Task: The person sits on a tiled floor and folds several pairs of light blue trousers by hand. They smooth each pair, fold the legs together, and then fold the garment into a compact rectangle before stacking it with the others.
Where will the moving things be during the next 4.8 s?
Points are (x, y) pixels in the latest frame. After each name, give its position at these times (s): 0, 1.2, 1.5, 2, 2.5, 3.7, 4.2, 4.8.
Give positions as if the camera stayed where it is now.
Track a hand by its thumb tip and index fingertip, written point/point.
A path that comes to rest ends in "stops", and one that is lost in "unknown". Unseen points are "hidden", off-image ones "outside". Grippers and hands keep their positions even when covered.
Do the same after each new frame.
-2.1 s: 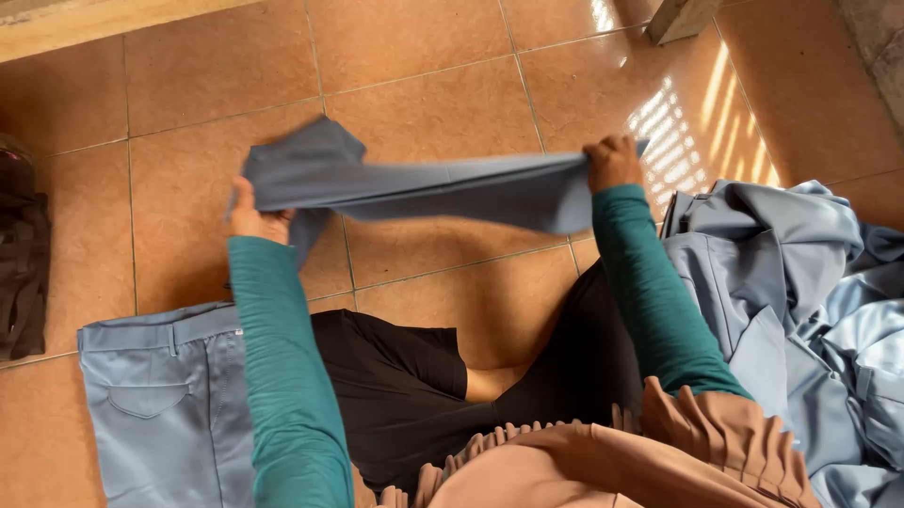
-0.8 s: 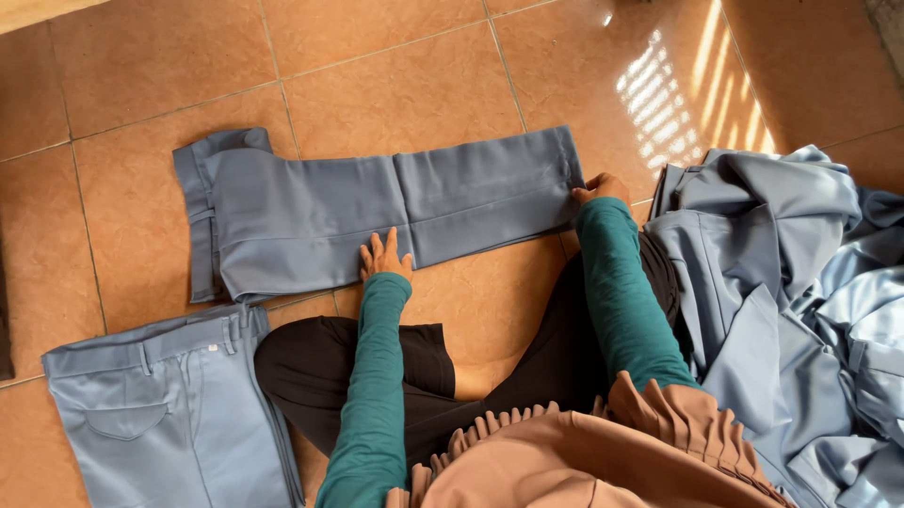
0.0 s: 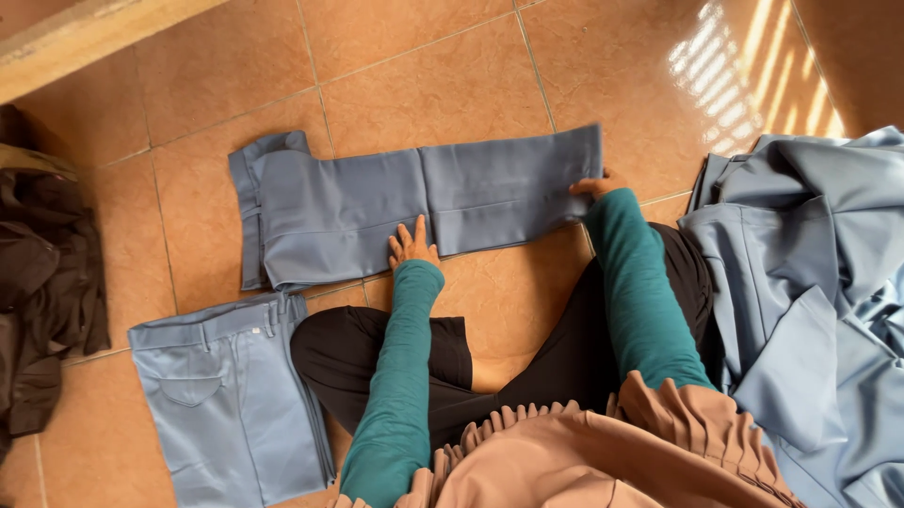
light blue trousers: (412, 206) (419, 214) (418, 213) (423, 211) (414, 205) (450, 214) (459, 209) (457, 217)
left hand: (431, 249)/(420, 218) (389, 211)/(408, 227) (415, 236)/(390, 219) (468, 222)/(453, 197) (450, 259)/(420, 233) (531, 292)/(534, 304) (392, 244)/(379, 243) (400, 286)/(384, 264)
right hand: (572, 189)/(583, 174) (497, 198)/(502, 157) (525, 182)/(530, 162) (555, 174)/(569, 150) (565, 201)/(603, 169) (476, 255)/(487, 221) (486, 236)/(494, 199) (533, 232)/(517, 200)

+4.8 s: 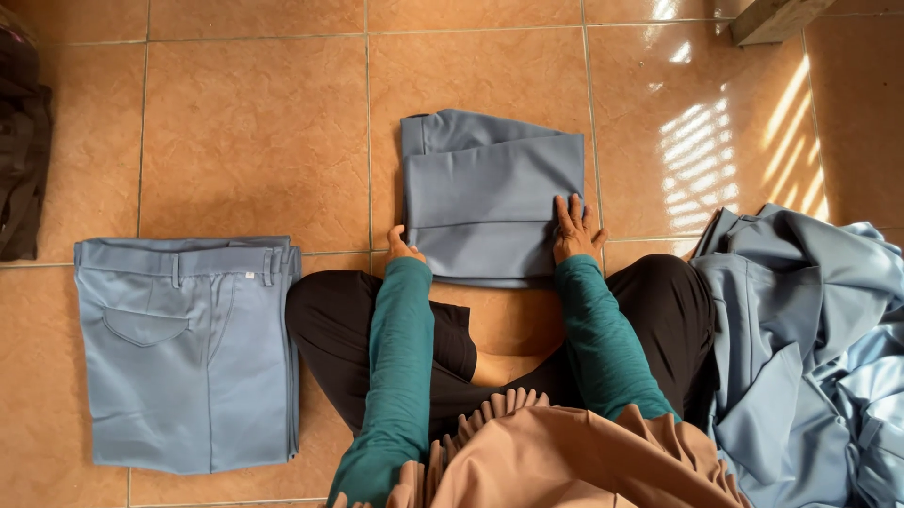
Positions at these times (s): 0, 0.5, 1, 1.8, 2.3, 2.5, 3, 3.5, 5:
light blue trousers: (493, 199) (499, 195) (493, 195) (490, 221) (470, 193) (476, 200) (480, 226) (466, 255) (164, 377)
left hand: (414, 255)/(402, 230) (473, 227)/(461, 201) (445, 228)/(421, 208) (437, 244)/(433, 238) (517, 196)/(516, 193) (496, 273)/(505, 320) (473, 275)/(437, 283) (411, 287)/(401, 268) (208, 466)/outside
right hand: (565, 231)/(558, 197) (500, 214)/(509, 182) (569, 220)/(590, 202) (543, 290)/(533, 242) (507, 258)/(508, 262) (509, 254)/(507, 258) (534, 237)/(528, 238) (559, 195)/(563, 191) (256, 302)/(238, 268)

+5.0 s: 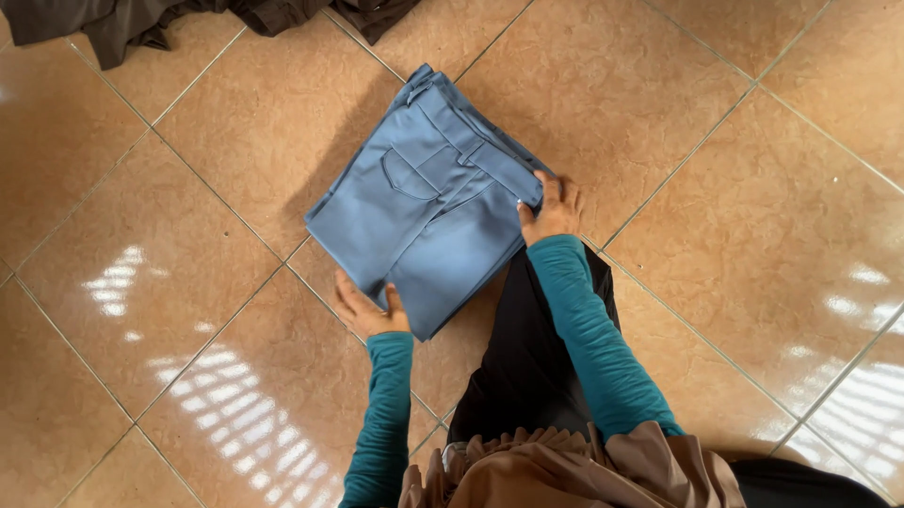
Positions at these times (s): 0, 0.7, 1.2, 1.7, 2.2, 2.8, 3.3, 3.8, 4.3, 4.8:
left hand: (391, 285)/(338, 270) (475, 222)/(465, 193) (539, 204)/(530, 168) (588, 214)/(579, 176) (719, 290)/(722, 257) outside outside outside outside outside
right hand: (521, 205)/(539, 171) (488, 217)/(490, 182) (545, 200)/(560, 167) (588, 210)/(610, 182) (722, 293)/(751, 280) outside outside outside outside outside

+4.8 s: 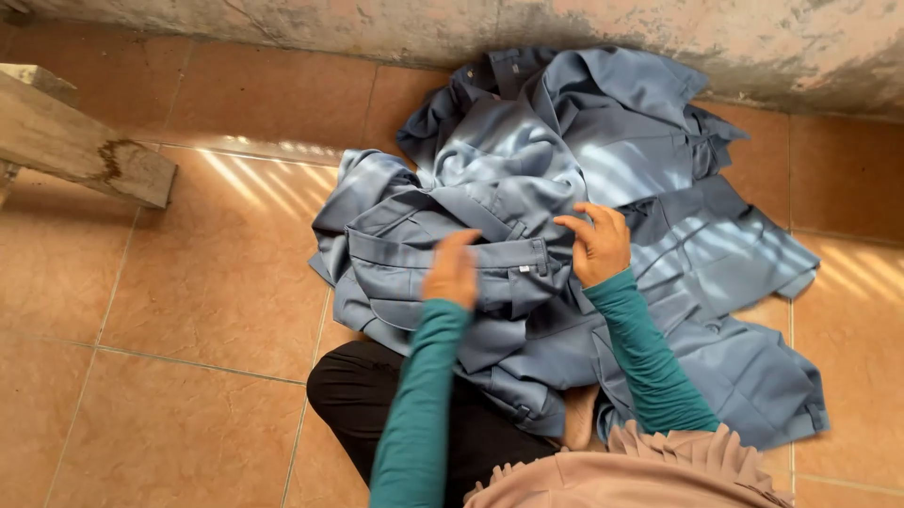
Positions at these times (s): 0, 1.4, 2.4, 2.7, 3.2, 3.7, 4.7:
light blue trousers: (473, 226) (423, 296) (429, 297) (386, 324) (369, 297) (284, 272) (269, 418)
left hand: (468, 253)/(475, 233) (333, 441)/(333, 432) (322, 458)/(317, 453) (216, 504)/outside (154, 478)/(142, 482) (56, 471)/(20, 480) outside
right hand: (581, 230)/(556, 221) (411, 292)/(408, 292) (429, 358)/(442, 345) (415, 325)/(436, 325) (407, 269)/(420, 271) (372, 251)/(385, 259) (282, 469)/(281, 463)

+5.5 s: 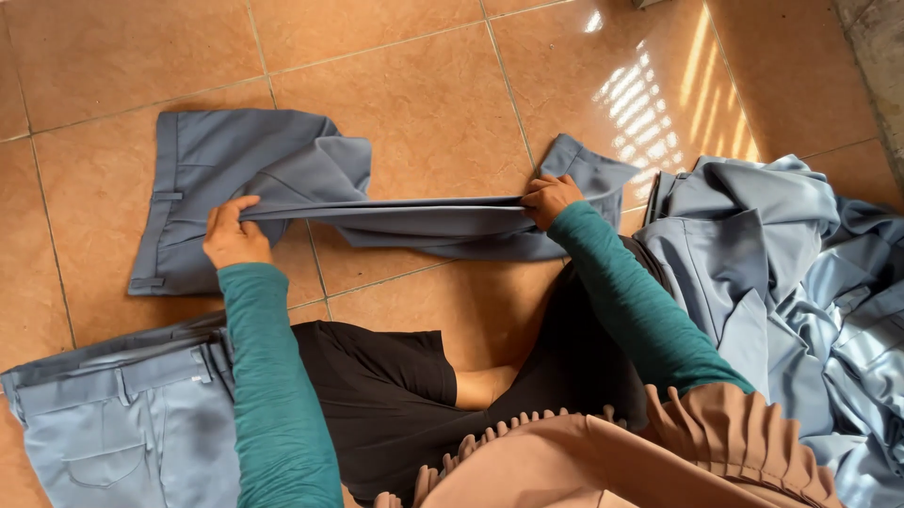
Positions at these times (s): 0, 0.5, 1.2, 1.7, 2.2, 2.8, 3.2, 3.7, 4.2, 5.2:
light blue trousers: (360, 200) (363, 167) (344, 210) (341, 195) (342, 195) (347, 212) (350, 208) (355, 208) (394, 206) (390, 203)
left hand: (240, 222)/(255, 202) (146, 258)/(133, 214) (385, 267)/(361, 235) (363, 259)/(357, 221) (346, 236)/(344, 216) (376, 282)/(369, 259) (381, 275)/(370, 248) (382, 277)/(381, 247) (423, 285)/(430, 248) (415, 227)/(391, 217)
right hand: (521, 212)/(525, 208) (519, 205)/(497, 203) (490, 242)/(486, 213) (512, 188)/(536, 134) (486, 169)/(499, 155) (541, 184)/(554, 178) (559, 181)/(571, 178) (537, 206)/(558, 197) (600, 170)/(602, 157) (458, 212)/(456, 190)

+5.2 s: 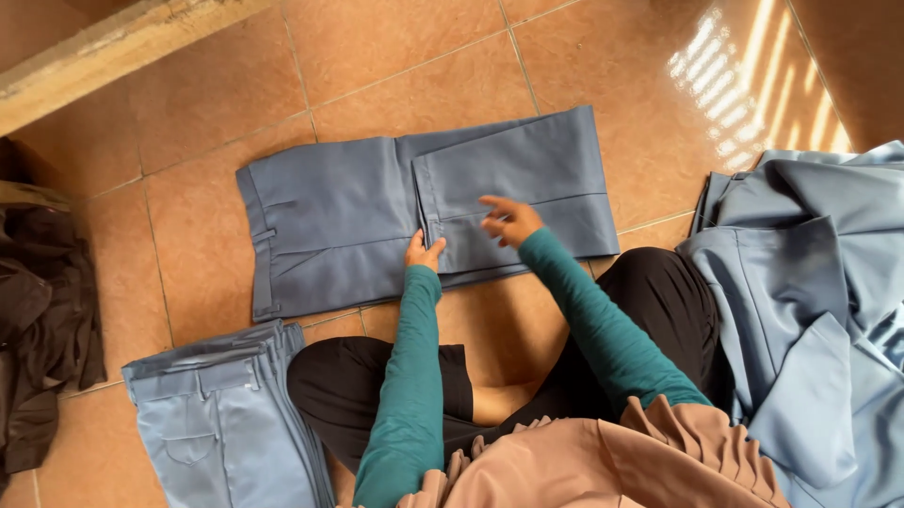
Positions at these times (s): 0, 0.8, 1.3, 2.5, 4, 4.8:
light blue trousers: (424, 214) (410, 214) (406, 213) (402, 241) (464, 236) (462, 239)
left hand: (447, 238)/(426, 228) (452, 210)/(438, 185) (451, 209)/(439, 184) (496, 308)/(444, 263) (442, 286)/(418, 264) (437, 291)/(413, 272)
right hand: (482, 224)/(481, 201) (571, 153)/(588, 128) (550, 135)/(565, 109) (581, 242)/(589, 227) (451, 295)/(445, 267) (439, 263)/(430, 238)

